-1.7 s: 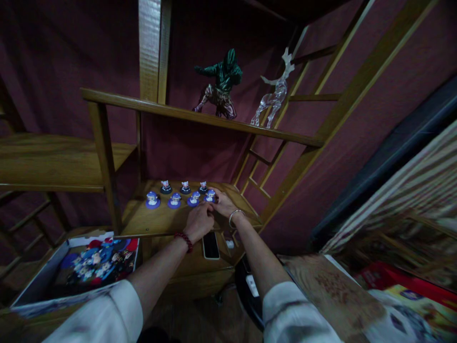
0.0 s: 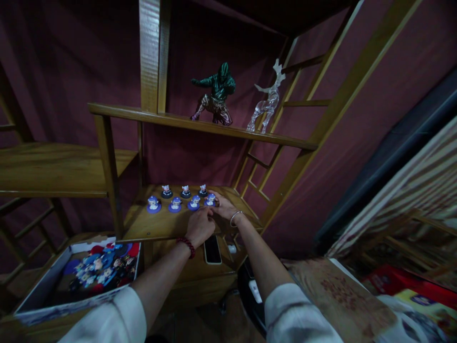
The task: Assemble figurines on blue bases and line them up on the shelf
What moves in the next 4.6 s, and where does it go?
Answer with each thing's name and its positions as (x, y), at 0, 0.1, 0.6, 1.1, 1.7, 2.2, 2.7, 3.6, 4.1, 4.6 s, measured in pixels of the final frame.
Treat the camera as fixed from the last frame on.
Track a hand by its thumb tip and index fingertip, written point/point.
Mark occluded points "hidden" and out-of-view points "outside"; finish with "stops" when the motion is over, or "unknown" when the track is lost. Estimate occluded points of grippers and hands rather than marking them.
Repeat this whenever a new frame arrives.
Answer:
left hand: (209, 220)/(213, 215) (209, 219)/(213, 215) (207, 221)/(213, 220) (203, 246)/(213, 247) (152, 276)/(160, 272) (108, 285)/(115, 279) (94, 283)/(97, 281) (99, 273)/(102, 267) (98, 270)/(101, 270) (99, 269)/(102, 269)
right hand: (208, 208)/(207, 191) (208, 208)/(207, 191) (212, 211)/(216, 194) (218, 223)/(216, 217) (159, 266)/(155, 263) (117, 274)/(108, 273) (109, 274)/(103, 273) (115, 267)/(111, 260) stops

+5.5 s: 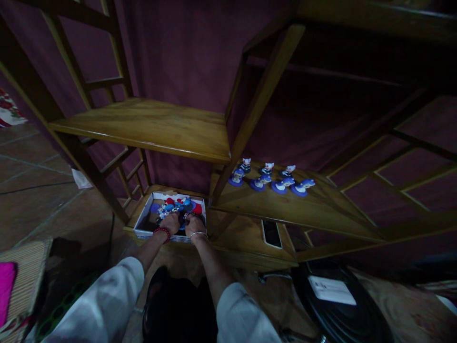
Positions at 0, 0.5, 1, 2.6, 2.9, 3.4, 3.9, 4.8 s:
right hand: (188, 223)/(184, 219) (188, 220)/(184, 214) (184, 219)/(186, 212) (188, 217)/(188, 209) (191, 218)/(188, 212) (190, 223)/(186, 217) (185, 223)/(184, 214) (187, 223)/(188, 216)

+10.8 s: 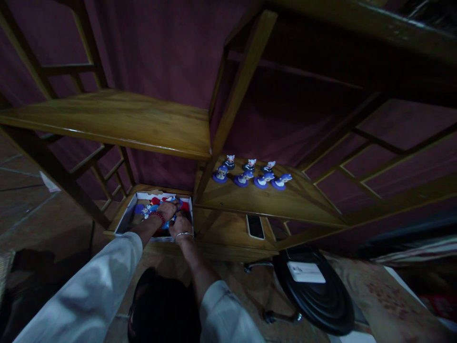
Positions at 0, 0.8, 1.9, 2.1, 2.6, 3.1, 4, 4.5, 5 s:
left hand: (176, 209)/(180, 209) (171, 210)/(176, 209) (165, 215)/(169, 212) (163, 213)/(167, 209) (160, 215)/(167, 205) (148, 212)/(155, 207) (155, 202)/(157, 199) unknown
right hand: (174, 223)/(176, 217) (176, 221)/(174, 218) (174, 222)/(172, 217) (174, 222)/(173, 218) (176, 220)/(177, 215) (176, 219)/(175, 214) (174, 222)/(170, 216) (175, 220)/(172, 214) (173, 214)/(176, 206)

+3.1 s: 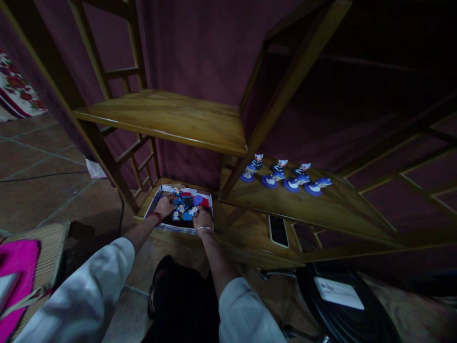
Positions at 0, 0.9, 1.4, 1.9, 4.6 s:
left hand: (172, 204)/(178, 200) (179, 195)/(180, 193) unknown

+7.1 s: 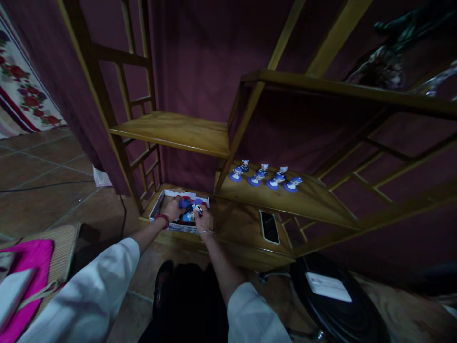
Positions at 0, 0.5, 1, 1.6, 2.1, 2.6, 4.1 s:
small white and blue figurine: (199, 209) (205, 213) (221, 225) (243, 235) (246, 233) (250, 231) (256, 231)
round blue base: (184, 203) (195, 217) (212, 240) (236, 255) (245, 255) (246, 250) (255, 255)
left hand: (184, 209)/(184, 200) (199, 225)/(203, 212) (217, 250)/(219, 224) (237, 260)/(236, 235) (245, 259)/(246, 235) (244, 253)/(247, 233) (249, 253)/(254, 241)
right hand: (197, 210)/(197, 205) (204, 216)/(205, 210) (220, 230)/(219, 221) (242, 242)/(240, 229) (247, 240)/(244, 226) (253, 239)/(249, 225) (257, 239)/(254, 227)

